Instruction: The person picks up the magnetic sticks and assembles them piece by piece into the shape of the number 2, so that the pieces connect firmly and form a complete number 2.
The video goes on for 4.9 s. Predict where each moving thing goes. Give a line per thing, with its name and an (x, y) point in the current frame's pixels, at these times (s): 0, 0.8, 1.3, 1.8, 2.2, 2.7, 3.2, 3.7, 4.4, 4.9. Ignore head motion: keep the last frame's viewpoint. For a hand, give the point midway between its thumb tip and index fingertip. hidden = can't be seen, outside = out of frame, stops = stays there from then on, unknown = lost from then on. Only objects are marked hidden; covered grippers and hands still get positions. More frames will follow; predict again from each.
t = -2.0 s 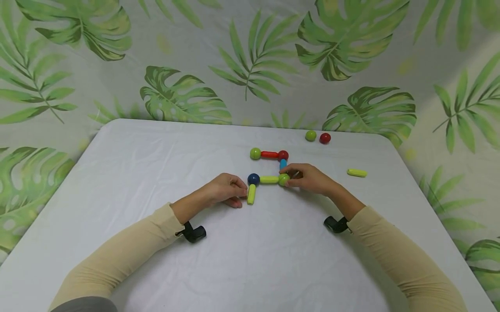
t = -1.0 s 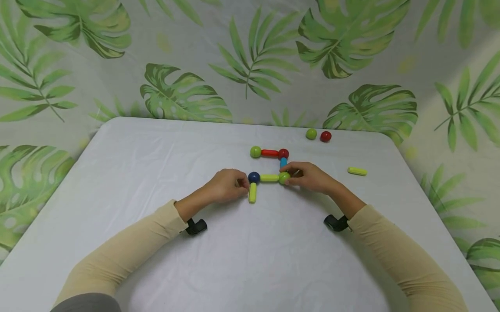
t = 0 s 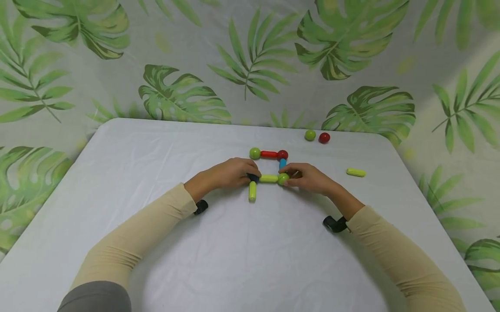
green magnetic ball: (310, 135) (310, 135) (310, 135) (310, 135) (310, 135) (310, 135) (310, 135) (307, 136) (308, 137) (321, 149)
right hand: (284, 178) (284, 177) (289, 173) (302, 164) (317, 148) (324, 135) (320, 133) (310, 136) (308, 138) (322, 152)

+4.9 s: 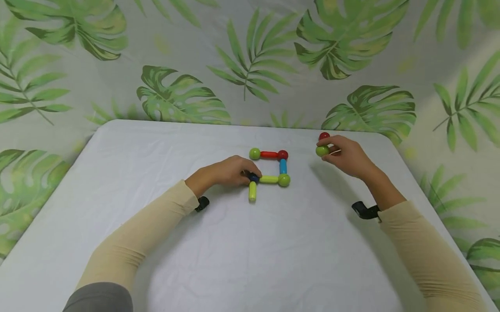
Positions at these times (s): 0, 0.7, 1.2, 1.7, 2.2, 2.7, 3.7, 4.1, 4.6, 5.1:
green magnetic ball: (322, 150) (338, 197) (313, 205) (283, 208) (266, 209) (261, 204) (257, 203) stops
right hand: (323, 152) (339, 197) (314, 205) (287, 207) (269, 207) (265, 202) (262, 201) (262, 200) (281, 192) (292, 182)

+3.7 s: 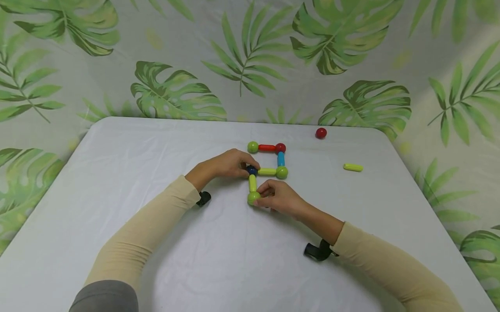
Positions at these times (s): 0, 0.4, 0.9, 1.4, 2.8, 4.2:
left hand: (257, 172) (257, 172) (257, 171) (258, 171) (255, 197) (256, 198)
right hand: (259, 197) (259, 197) (279, 189) (289, 178) (348, 179) (357, 167)

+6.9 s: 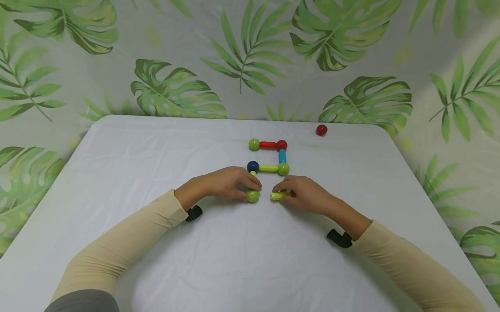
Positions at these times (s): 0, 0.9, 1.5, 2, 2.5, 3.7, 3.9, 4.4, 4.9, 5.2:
yellow-green magnetic stick: (280, 196) (271, 196) stops
right hand: (279, 197) (271, 196) (269, 196) (269, 194) (269, 194) (269, 196) (270, 195) (277, 195) (290, 178) (318, 150)

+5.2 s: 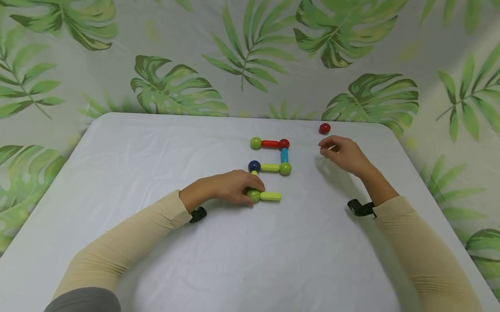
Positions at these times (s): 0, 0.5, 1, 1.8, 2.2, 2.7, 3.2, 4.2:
red magnetic ball: (324, 129) (324, 129) (325, 129) (326, 143) (328, 167) (333, 185) (324, 193) (299, 196)
right hand: (321, 149) (333, 129) (325, 125) (324, 143) (326, 166) (331, 185) (323, 192) (297, 197)

